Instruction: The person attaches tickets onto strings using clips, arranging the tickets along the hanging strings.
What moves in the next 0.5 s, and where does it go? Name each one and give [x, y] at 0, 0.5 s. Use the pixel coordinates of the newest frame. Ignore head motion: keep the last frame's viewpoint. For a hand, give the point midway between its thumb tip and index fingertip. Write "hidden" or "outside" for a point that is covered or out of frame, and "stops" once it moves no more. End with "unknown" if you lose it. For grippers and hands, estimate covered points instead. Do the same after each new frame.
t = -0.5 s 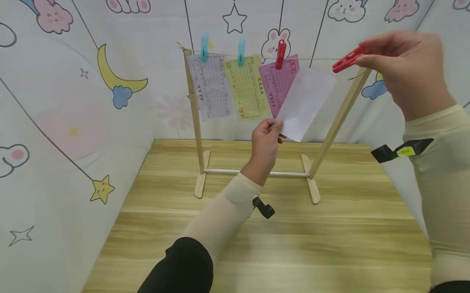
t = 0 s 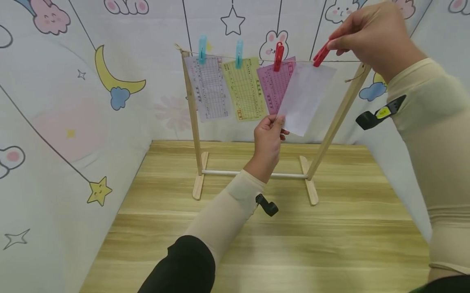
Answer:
right hand: [325, 43] [318, 54]

